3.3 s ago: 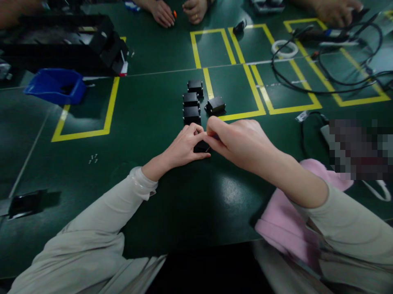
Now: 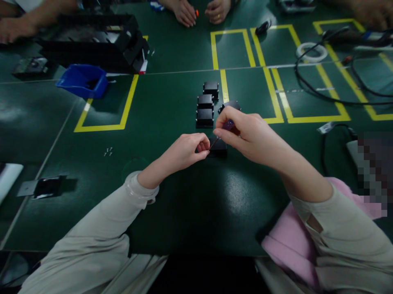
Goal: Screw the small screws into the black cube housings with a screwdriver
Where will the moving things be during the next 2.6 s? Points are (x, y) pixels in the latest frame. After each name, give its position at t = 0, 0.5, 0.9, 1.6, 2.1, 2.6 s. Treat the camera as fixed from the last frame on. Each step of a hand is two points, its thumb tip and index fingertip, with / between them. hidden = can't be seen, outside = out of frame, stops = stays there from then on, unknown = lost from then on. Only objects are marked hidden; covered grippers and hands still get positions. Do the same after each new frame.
small screwdriver with clear purple handle: (222, 132) (224, 133) (240, 112) (221, 132) stops
left hand: (209, 152)/(208, 151) (209, 152)/(208, 151) (210, 152)/(208, 151) (211, 153)/(208, 152) (134, 164)/(131, 162) unknown
right hand: (216, 132)/(219, 133) (215, 132)/(218, 132) (226, 116)/(223, 123) (222, 152)/(217, 140) stops

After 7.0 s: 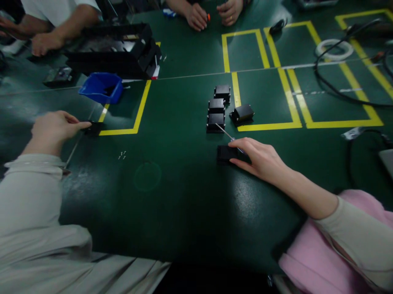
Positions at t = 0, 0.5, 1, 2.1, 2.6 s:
small screwdriver with clear purple handle: (232, 139) (232, 138) (236, 136) (261, 123) (257, 125)
black cube housing: (227, 153) (227, 153) (230, 151) (217, 141) (224, 145)
right hand: (233, 159)/(230, 148) (233, 159)/(230, 147) (233, 159)/(232, 145) (253, 143)/(246, 138) (246, 151)/(242, 141)

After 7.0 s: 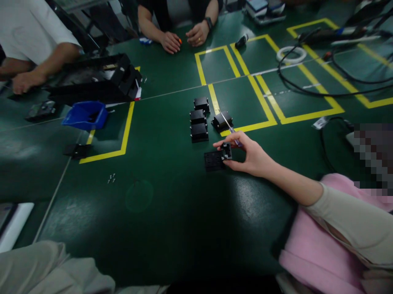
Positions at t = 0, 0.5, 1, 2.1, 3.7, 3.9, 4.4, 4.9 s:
small screwdriver with clear purple handle: (232, 131) (245, 121) (244, 119) (234, 128) (232, 127) (233, 127) (236, 124) (238, 131)
black cube housing: (227, 151) (234, 139) (232, 140) (229, 150) (226, 151) (226, 151) (225, 148) (221, 146)
flat black base plate: (214, 161) (214, 161) (211, 159) (194, 170) (73, 195) stops
right hand: (224, 163)/(225, 145) (228, 151)/(235, 135) (227, 151)/(235, 135) (225, 158)/(221, 144) (223, 159)/(222, 147) (223, 159)/(224, 148) (223, 157)/(225, 147) (225, 149)/(232, 142)

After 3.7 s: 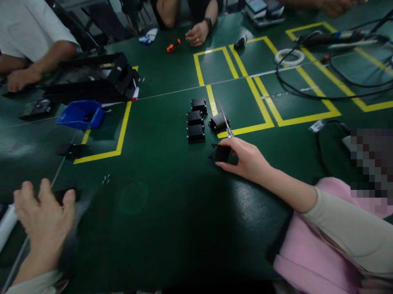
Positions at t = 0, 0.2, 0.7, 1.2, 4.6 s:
small screwdriver with clear purple handle: (228, 129) (229, 129) (232, 126) (234, 133) (208, 153)
black cube housing: (222, 154) (222, 154) (228, 149) (216, 147) hidden
black cube housing: (219, 123) (219, 123) (219, 123) (219, 123) (207, 170)
left hand: (82, 192)/(51, 173) (130, 173)/(124, 158) (217, 152)/(213, 147) (224, 160)/(218, 141) (102, 182)/(76, 162)
right hand: (219, 162)/(219, 149) (219, 161)/(220, 150) (219, 160)/(221, 150) (220, 152)/(228, 144) (215, 175)/(204, 167)

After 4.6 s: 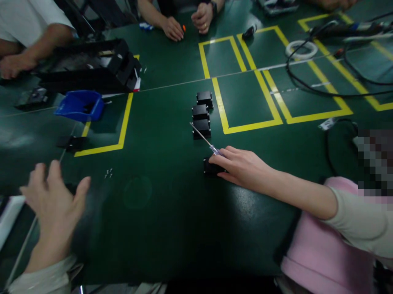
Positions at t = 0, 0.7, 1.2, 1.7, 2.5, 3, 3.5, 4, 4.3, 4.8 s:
small screwdriver with clear purple handle: (214, 149) (254, 143) (247, 149) (241, 155) (239, 156) (237, 160) (236, 156) (232, 156) (232, 154) (233, 151)
left hand: (105, 176)/(78, 155) (214, 176)/(216, 160) (215, 170)/(216, 155) stops
right hand: (221, 172)/(210, 163) (258, 146)/(236, 143) (243, 140)/(243, 152) (234, 147)/(236, 156) (228, 154)/(231, 157) (228, 158)/(236, 163) (234, 154)/(233, 163) (228, 155)/(233, 163) (218, 153)/(226, 160) (225, 149)/(233, 155)

